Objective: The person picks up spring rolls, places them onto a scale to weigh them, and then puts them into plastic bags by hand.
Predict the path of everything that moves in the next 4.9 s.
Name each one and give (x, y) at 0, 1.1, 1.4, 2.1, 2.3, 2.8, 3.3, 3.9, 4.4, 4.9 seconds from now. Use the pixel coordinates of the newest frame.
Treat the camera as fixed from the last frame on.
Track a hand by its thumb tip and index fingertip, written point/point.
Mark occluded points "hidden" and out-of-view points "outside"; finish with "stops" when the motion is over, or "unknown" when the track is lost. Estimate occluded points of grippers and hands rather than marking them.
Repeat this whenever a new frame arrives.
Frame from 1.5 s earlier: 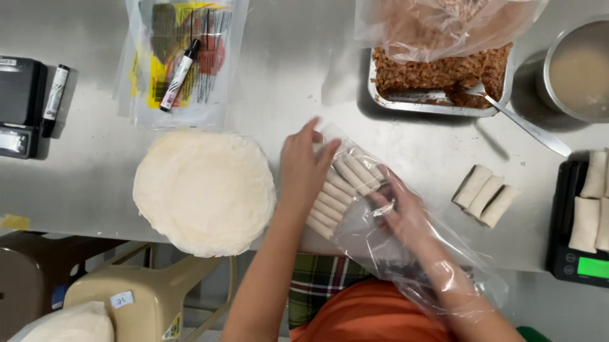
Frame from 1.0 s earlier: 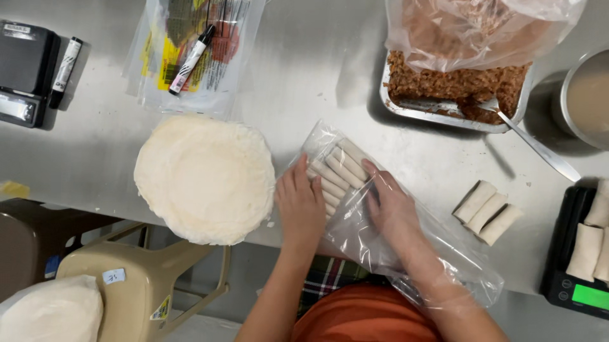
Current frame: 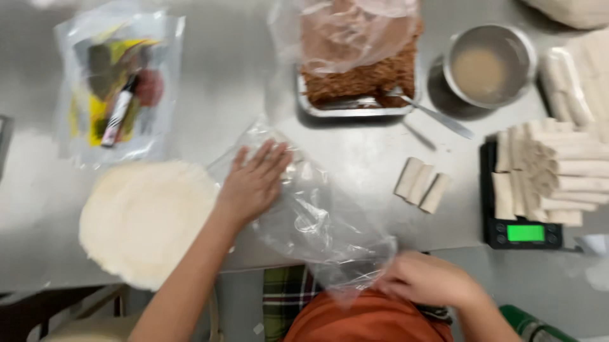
spring roll: (435, 193) (464, 233) (467, 256) (449, 258) (456, 252) (495, 258) (487, 260) (493, 265) (496, 261) hidden
spring roll: (421, 184) (421, 215) (390, 217) (415, 234) (431, 239) (473, 248) (469, 251) (470, 255) (478, 249) hidden
spring roll: (408, 178) (408, 178) (408, 178) (408, 178) (408, 178) (408, 178) (411, 188) (429, 219) (453, 235) hidden
spring roll: hidden hidden hidden hidden hidden hidden hidden hidden (597, 197) (607, 178)
left hand: (282, 185)/(292, 158) (418, 228)/(425, 206) (385, 233)/(381, 213) (418, 261)/(412, 222) (434, 268)/(429, 229) (467, 283)/(469, 240) (420, 195)/(434, 188) (458, 246)/(453, 214) (475, 259)/(487, 236) (592, 188)/outside
right hand: (382, 293)/(389, 301) (460, 243)/(452, 211) (469, 258)/(445, 234) (448, 264)/(439, 231) (453, 253)/(445, 233) (475, 264)/(453, 224) (467, 246)/(462, 233) (463, 247)/(453, 221) (464, 248)/(457, 223) (546, 268)/(537, 243)

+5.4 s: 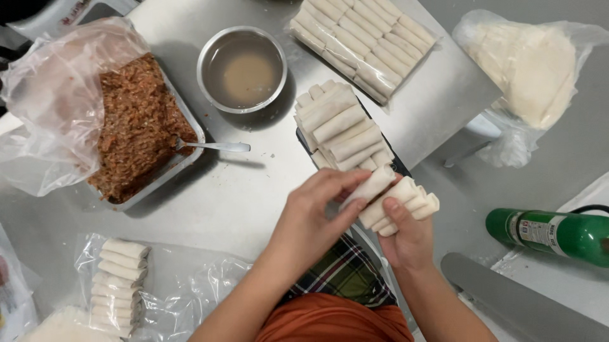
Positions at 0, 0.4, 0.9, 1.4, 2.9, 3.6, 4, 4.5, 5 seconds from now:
clear plastic bag: (162, 288) (162, 288) (162, 288) (162, 288) (162, 288) (162, 288) (166, 290) (190, 288) (192, 314)
spring roll: (367, 190) (380, 219) (395, 195) hidden hidden hidden hidden hidden hidden
spring roll: (356, 143) (356, 143) (376, 173) (390, 192) hidden hidden hidden hidden hidden
bunch of spring rolls: (402, 206) (400, 224) (412, 202) (413, 209) (219, 299) (258, 250) (278, 286) (193, 298) (137, 318)
left hand: (366, 209)/(368, 176) (368, 194)/(380, 176) (368, 185)/(375, 158) (378, 226)/(378, 193) outside/(153, 297) (253, 316)/(201, 288) (261, 326)/(244, 295) outside/(286, 332) outside
right hand: (389, 203)/(391, 180) (393, 225)/(388, 199) (409, 202)/(403, 177) (393, 220)/(397, 208) (233, 326)/(218, 260) (274, 276)/(270, 239) (286, 318)/(279, 262) (212, 322)/(210, 264) outside/(148, 281)

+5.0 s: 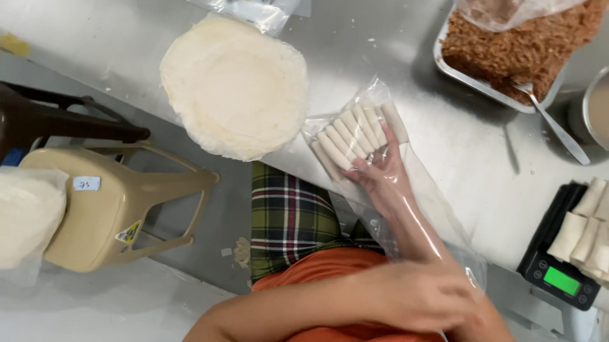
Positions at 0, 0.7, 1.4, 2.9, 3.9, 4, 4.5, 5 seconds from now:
clear plastic bag: (392, 185) (396, 198) (412, 195) (405, 190) (411, 189) (443, 195) (395, 171) (393, 167)
row of spring rolls: hidden hidden hidden (381, 133) (380, 131) (367, 132) stops
bunch of spring rolls: (352, 135) (360, 144) (380, 135) hidden hidden hidden hidden hidden
spring roll: hidden hidden hidden hidden (515, 310) (482, 302) (423, 188) (399, 130)
left hand: (461, 320)/(474, 320) (335, 164)/(342, 138) (372, 144)/(377, 106) (376, 148)/(396, 122) (382, 150)/(395, 119) (428, 190)/(453, 148) (495, 281)/(523, 246) (493, 261)/(501, 261)
right hand: (354, 168)/(383, 125) (344, 184)/(376, 140) (400, 166)/(394, 159) (439, 229)/(416, 221) (510, 329)/(524, 319) (479, 321)/(485, 310) (424, 226)/(430, 211) (406, 160)/(410, 142)

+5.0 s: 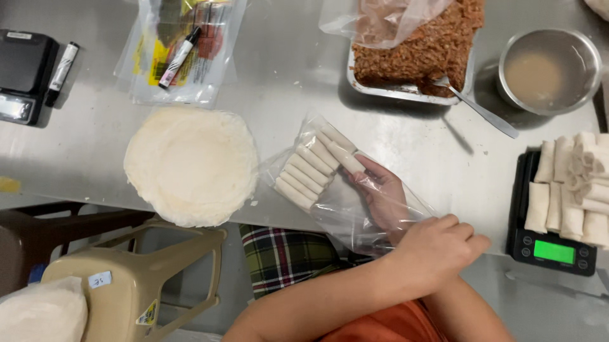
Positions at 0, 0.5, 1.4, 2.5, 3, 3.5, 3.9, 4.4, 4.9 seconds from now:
clear plastic bag: (347, 190) (352, 191) (360, 200) (344, 209) (346, 200) (333, 199) (350, 194) (349, 201) (368, 203)
row of spring rolls: (309, 169) (309, 169) (309, 169) (301, 154) (298, 146) (290, 145) (301, 149) (307, 162) (309, 161)
left hand: (463, 255)/(469, 254) (438, 208)/(440, 204) (359, 269)/(358, 277) (362, 287)/(363, 300) (379, 195)/(385, 196) (390, 191)/(399, 187) (291, 130)/(302, 122) (300, 171)/(294, 138) (290, 166)/(292, 139)
right hand: (356, 181)/(357, 162) (352, 176)/(352, 174) (354, 208)/(336, 222) (330, 189)/(312, 190) (356, 169)/(346, 147) (347, 183)/(327, 163) (340, 177)/(327, 174) (332, 187)/(327, 172) (310, 182)/(305, 160)

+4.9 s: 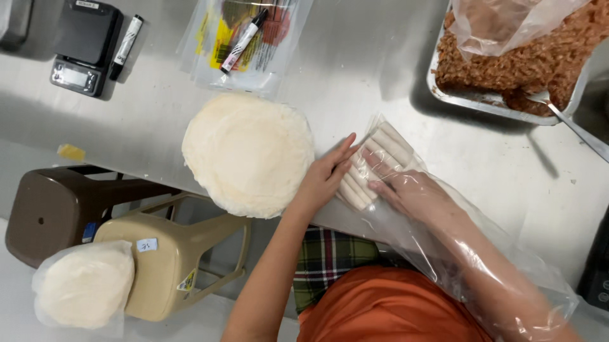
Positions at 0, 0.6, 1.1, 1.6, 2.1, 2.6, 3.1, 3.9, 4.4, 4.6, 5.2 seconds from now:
clear plastic bag: (442, 223) (448, 226) (414, 224) (426, 197) stops
row of spring rolls: (373, 165) (378, 158) (362, 151) (356, 135) stops
left hand: (350, 167)/(356, 139) (342, 191)/(345, 177) (416, 269)/(421, 277) unknown
right hand: (370, 187)/(365, 161) (423, 213)/(412, 207) (370, 201)/(357, 193) outside/(591, 341) outside outside outside outside outside outside/(591, 297) outside

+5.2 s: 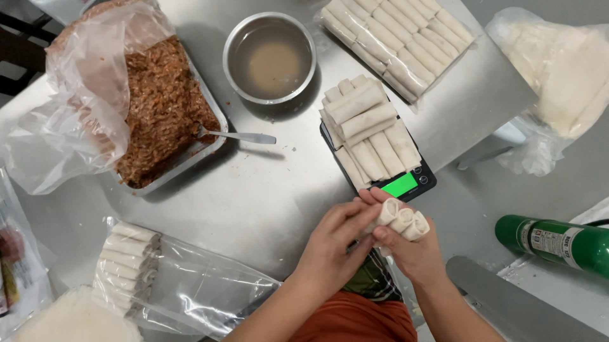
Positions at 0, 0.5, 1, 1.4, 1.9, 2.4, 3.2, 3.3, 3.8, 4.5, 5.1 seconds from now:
spring roll: (368, 120) (368, 111) (372, 223) (384, 217) (403, 219) hidden hidden hidden hidden hidden hidden
spring roll: hidden hidden (370, 128) (370, 128) (373, 122) (391, 159) (359, 227) (363, 224) (411, 229) hidden hidden
spring roll: hidden hidden hidden hidden hidden hidden hidden hidden (350, 110) (329, 251) (248, 319)
bunch of spring rolls: (402, 220) (413, 228) (400, 228) (406, 224) (417, 225) (404, 223) (389, 232) (391, 229) (414, 227) (372, 238) (284, 307)
left hand: (379, 238)/(380, 212) (377, 126)/(388, 113) (370, 242)/(372, 215) (372, 227)/(383, 205) (363, 135)/(369, 133) (382, 169)/(391, 148) (354, 249)/(359, 219) (357, 247)/(363, 217) (348, 164)/(357, 137) (328, 262)/(335, 259) outside/(222, 314)
right hand: (379, 235)/(376, 198) (405, 224)/(393, 201) (384, 222)/(380, 216) (384, 231)/(384, 201) (417, 217)/(401, 197) (410, 213)/(391, 201) (385, 236)/(386, 214) (384, 233)/(383, 209) (428, 225)/(408, 205) (379, 230)/(356, 220) (318, 294)/(312, 257)

